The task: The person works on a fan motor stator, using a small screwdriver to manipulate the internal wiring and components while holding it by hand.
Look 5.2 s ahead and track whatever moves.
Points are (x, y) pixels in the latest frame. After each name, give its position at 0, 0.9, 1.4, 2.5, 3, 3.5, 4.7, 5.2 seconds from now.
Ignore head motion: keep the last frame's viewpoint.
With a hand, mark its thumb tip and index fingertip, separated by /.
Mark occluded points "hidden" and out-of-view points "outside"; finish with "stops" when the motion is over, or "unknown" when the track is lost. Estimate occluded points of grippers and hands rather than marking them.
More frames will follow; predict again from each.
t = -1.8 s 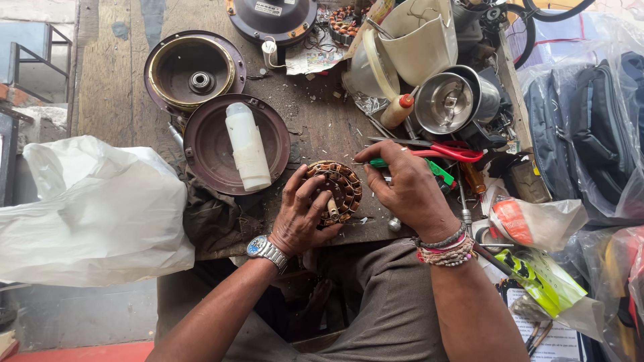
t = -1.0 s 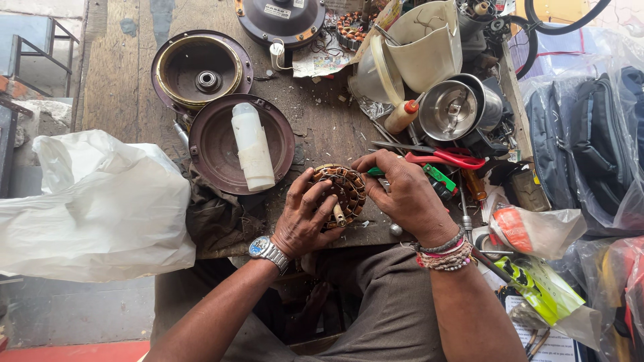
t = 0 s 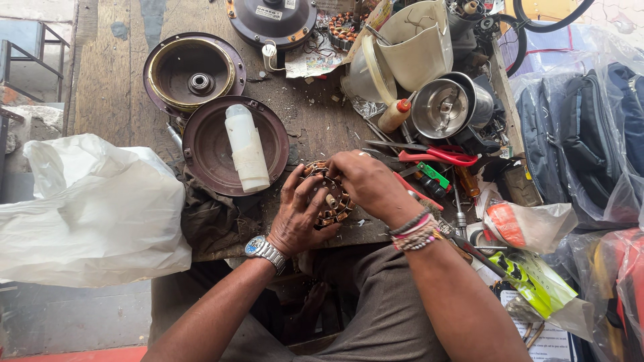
round copper-wound fan stator with shaft: (328, 195) (332, 192) (335, 141) (338, 155) (341, 167) (347, 175) (339, 171) (340, 173)
small green-handled screwdriver: (363, 158) (382, 130) (422, 122) (386, 154) (388, 146) (394, 144) (374, 130) (375, 116)
left hand: (336, 228)/(327, 187) (336, 224)/(330, 183) (352, 113)/(319, 122) (323, 170)/(335, 166) (332, 164)/(325, 151) (339, 175)/(330, 169) (328, 169)/(323, 164) (331, 172)/(326, 165)
right hand: (340, 176)/(335, 169) (376, 130)/(377, 119) (423, 113)/(436, 96) (364, 165)/(364, 152) (367, 159)/(366, 146) (388, 152)/(391, 136) (362, 135)/(367, 122) (370, 115)/(371, 105)

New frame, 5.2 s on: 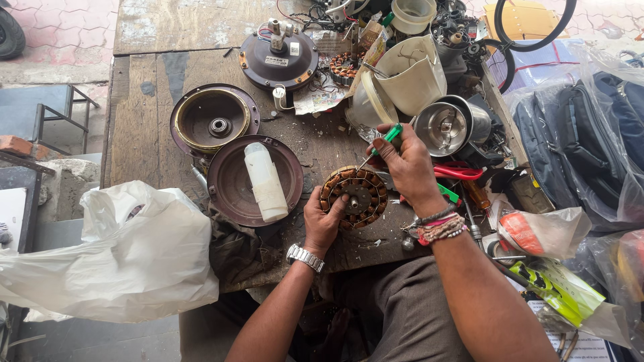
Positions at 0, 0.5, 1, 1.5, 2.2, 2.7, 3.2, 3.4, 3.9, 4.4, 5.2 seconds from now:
right hand: (378, 142)/(378, 133) (394, 135)/(393, 128) (384, 138)/(382, 128) (384, 136)/(376, 129) (386, 133)/(378, 125) (382, 137)/(375, 131) (378, 137)/(377, 133) (369, 144)/(374, 136) (382, 142)/(389, 132) (366, 153)/(376, 143) (393, 133)/(390, 129)

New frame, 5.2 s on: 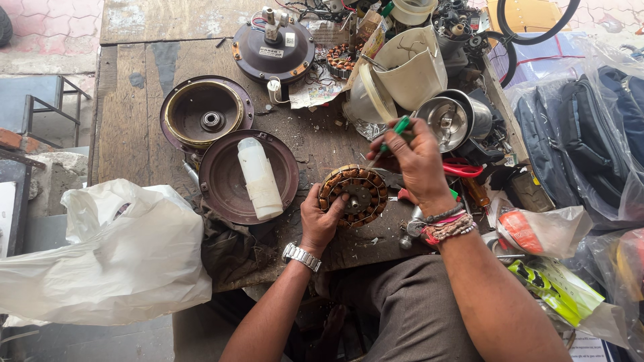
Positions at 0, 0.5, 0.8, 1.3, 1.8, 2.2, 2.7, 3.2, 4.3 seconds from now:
small green-handled screwdriver: (389, 141) (379, 166) (371, 170) (371, 164) (399, 154) (389, 171) (375, 170) (382, 170) (375, 174)
right hand: (393, 131)/(390, 126) (366, 183)/(372, 164) (360, 179)/(370, 170) (367, 173)/(374, 162) (384, 156)/(387, 148) (380, 177)/(384, 163) (371, 178)/(373, 163) (372, 174)/(379, 165) (364, 175)/(370, 166)

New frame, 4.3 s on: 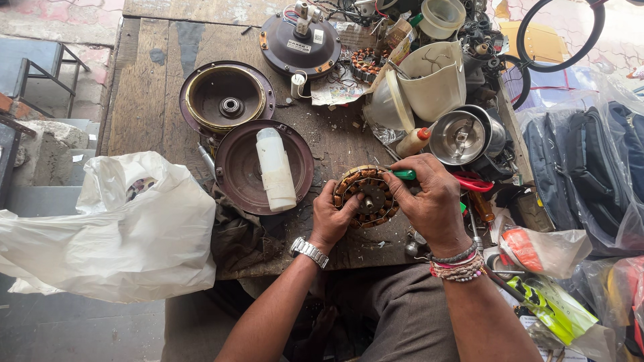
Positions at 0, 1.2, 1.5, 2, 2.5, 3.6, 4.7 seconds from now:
small green-handled screwdriver: (399, 175) (409, 147) (411, 149) (391, 162) (409, 157) (407, 158) (400, 168)
right hand: (387, 176)/(394, 167) (401, 147)/(402, 145) (395, 154)/(400, 150) (376, 169)/(385, 159) (409, 152)/(404, 149) (404, 154)/(400, 152) (386, 173)/(391, 162)

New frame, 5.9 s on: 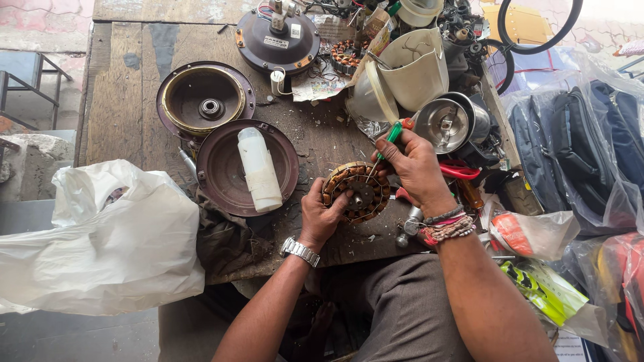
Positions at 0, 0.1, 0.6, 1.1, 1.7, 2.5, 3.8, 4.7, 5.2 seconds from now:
small green-handled screwdriver: (386, 146) (390, 145) (394, 145) (376, 152) (385, 139) (393, 160) (377, 165) (383, 163) (386, 160)
right hand: (380, 143)/(378, 146) (385, 142)/(382, 144) (385, 148)/(384, 140) (363, 160)/(366, 149) (377, 139)/(376, 138) (387, 166)/(378, 161) (369, 173)/(369, 160) (374, 172)/(372, 159) (379, 165)/(375, 155)

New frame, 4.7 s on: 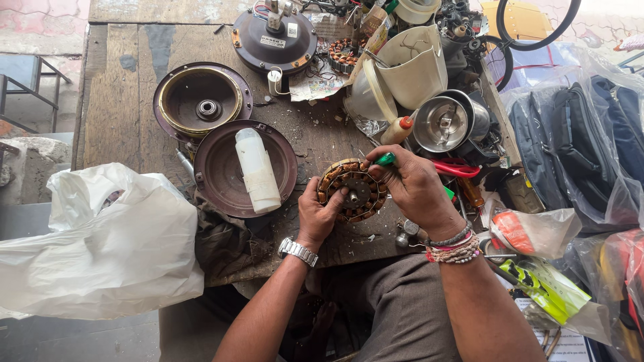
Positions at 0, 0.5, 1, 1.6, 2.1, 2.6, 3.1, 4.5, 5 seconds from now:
round copper-wound fan stator with shaft: (352, 190) (351, 189) (351, 189) (351, 189) (352, 185) (367, 186) (363, 184) (352, 183) (353, 184)
small green-handled screwdriver: (381, 161) (385, 157) (377, 157) (373, 162) (396, 160) (405, 145) (412, 140) (403, 138) (399, 133)
left hand: (345, 190)/(338, 185) (342, 188)/(335, 183) (343, 189)/(336, 184) (344, 189)/(336, 184) (346, 195)/(339, 181) (358, 201)/(350, 178) (356, 200)/(346, 181) (341, 186)/(326, 160) (341, 186)/(329, 160)
right hand: (373, 170)/(370, 156) (378, 162)/(373, 153) (367, 165)/(367, 151) (361, 169)/(364, 155) (375, 175)/(375, 158) (397, 151)/(390, 133) (412, 136)/(400, 138) (396, 137)/(395, 130) (390, 130)/(400, 127)

